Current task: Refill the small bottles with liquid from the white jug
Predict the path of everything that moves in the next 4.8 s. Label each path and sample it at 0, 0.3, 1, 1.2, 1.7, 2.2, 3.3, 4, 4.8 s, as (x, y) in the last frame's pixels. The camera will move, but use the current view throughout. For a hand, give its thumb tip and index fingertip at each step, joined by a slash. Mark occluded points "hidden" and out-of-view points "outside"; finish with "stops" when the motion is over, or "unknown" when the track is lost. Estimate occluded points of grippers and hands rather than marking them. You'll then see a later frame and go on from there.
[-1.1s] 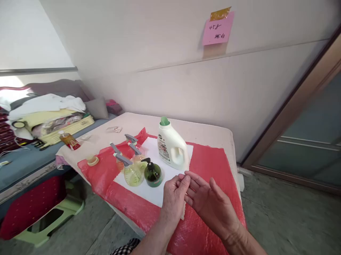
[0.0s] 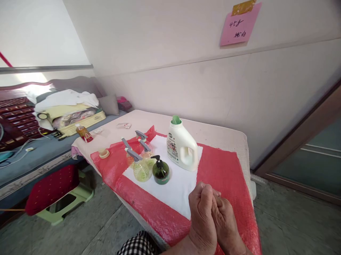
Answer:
dark green soap bottle: (161, 173) (161, 173) (161, 173) (161, 173) (161, 173) (161, 173) (165, 172) (194, 198) (197, 200)
black pump head with tube: (157, 160) (157, 160) (157, 160) (157, 160) (157, 160) (157, 160) (159, 159) (182, 163) (180, 163)
left hand: (204, 184)/(216, 198) (201, 186)/(215, 188) (217, 188)/(219, 177) (241, 211)/(217, 177) (185, 167)/(193, 192) (180, 163)/(188, 188) (166, 160)/(161, 158) (188, 171)/(189, 163) (186, 168)/(185, 166)
right hand: (203, 194)/(207, 213) (203, 194)/(203, 205) (225, 173)/(210, 181) (223, 169)/(213, 189) (235, 174)/(230, 197) (224, 169)/(229, 194) (212, 184)/(211, 189) (195, 211)/(194, 174) (207, 207)/(195, 173)

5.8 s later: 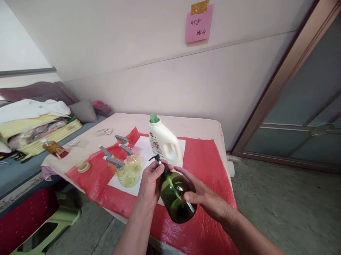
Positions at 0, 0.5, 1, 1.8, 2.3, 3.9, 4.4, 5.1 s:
dark green soap bottle: (177, 198) (177, 198) (166, 186) (156, 174) stops
black pump head with tube: (159, 160) (155, 159) (106, 164) (106, 159) (101, 162) (160, 178) stops
white jug with green spout: (164, 142) (164, 142) (164, 142) (159, 140) (177, 149) (195, 160) (191, 160) (188, 160)
left hand: (165, 165)/(166, 163) (162, 162)/(163, 162) (109, 161)/(111, 160) (111, 157)/(113, 157) (109, 158)/(112, 159) (160, 164)/(167, 168) stops
right hand: (185, 197)/(173, 168) (180, 205)/(173, 172) unknown

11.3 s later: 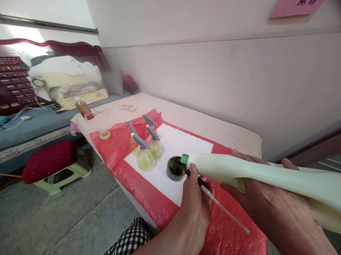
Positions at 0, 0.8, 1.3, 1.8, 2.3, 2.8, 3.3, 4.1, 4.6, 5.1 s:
dark green soap bottle: (176, 169) (176, 169) (176, 169) (176, 169) (185, 174) (202, 185) (216, 191) (210, 178) (218, 181) (213, 185)
black pump head with tube: (200, 182) (196, 183) (192, 181) (138, 149) (154, 145) (184, 158) (193, 161) (178, 151) (182, 149) (182, 152)
white jug with green spout: (261, 180) (239, 168) (204, 141) stops
left hand: (189, 164)/(198, 168) (195, 170)/(198, 172) (195, 169)/(195, 173) (145, 137)/(150, 140) (162, 136)/(165, 143) (185, 144)/(191, 154) (199, 151)/(202, 165) (195, 150)/(186, 151) (192, 147)/(193, 150) (192, 151)/(193, 156)
right hand: (226, 174)/(231, 159) (222, 163)/(238, 169) (203, 141)/(206, 142) (170, 176)/(186, 159) (184, 184)/(191, 161) (201, 196)/(208, 170) (208, 200)/(217, 177) (215, 200)/(223, 169) (225, 199)/(225, 170) (240, 184)/(206, 174)

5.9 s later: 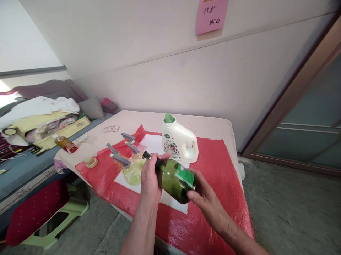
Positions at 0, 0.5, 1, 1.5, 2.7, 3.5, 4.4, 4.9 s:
dark green soap bottle: (177, 181) (176, 179) (178, 181) (176, 179) (178, 183) (206, 169) (203, 139) (203, 139)
black pump head with tube: (150, 158) (149, 159) (151, 158) (149, 158) (152, 160) (207, 146) (203, 127) (203, 127)
left hand: (156, 154)/(159, 159) (156, 155)/(158, 159) (156, 155)/(159, 160) (155, 155)/(158, 159) (161, 157)/(163, 160) (185, 164)/(176, 155) (183, 164)/(182, 163) (130, 158)/(128, 157)
right hand: (188, 187)/(184, 172) (196, 176)/(185, 170) (179, 199)/(189, 169) unknown

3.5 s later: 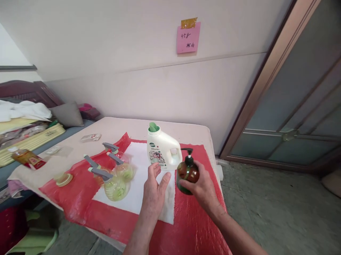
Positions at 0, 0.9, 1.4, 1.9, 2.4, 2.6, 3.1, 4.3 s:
dark green soap bottle: (188, 176) (185, 146) stops
black pump head with tube: (189, 154) (185, 135) stops
clear yellow spray bottle with grey trigger: (115, 186) (115, 186) (115, 186) (114, 184) (161, 190) (165, 191) (160, 188) (155, 191)
left hand: (168, 172)/(160, 164) (167, 173)/(166, 172) (112, 171)/(110, 171) (111, 170)/(110, 171) (146, 169)/(145, 167) (145, 167)/(149, 167) (141, 165)/(145, 171) (130, 165)/(136, 170)
right hand: (183, 179)/(191, 161) (190, 147)/(202, 140) (178, 178)/(182, 171) (181, 178)/(182, 172) (175, 181)/(164, 186) (174, 182)/(162, 193) (162, 207)/(168, 183) (172, 201)/(167, 181)

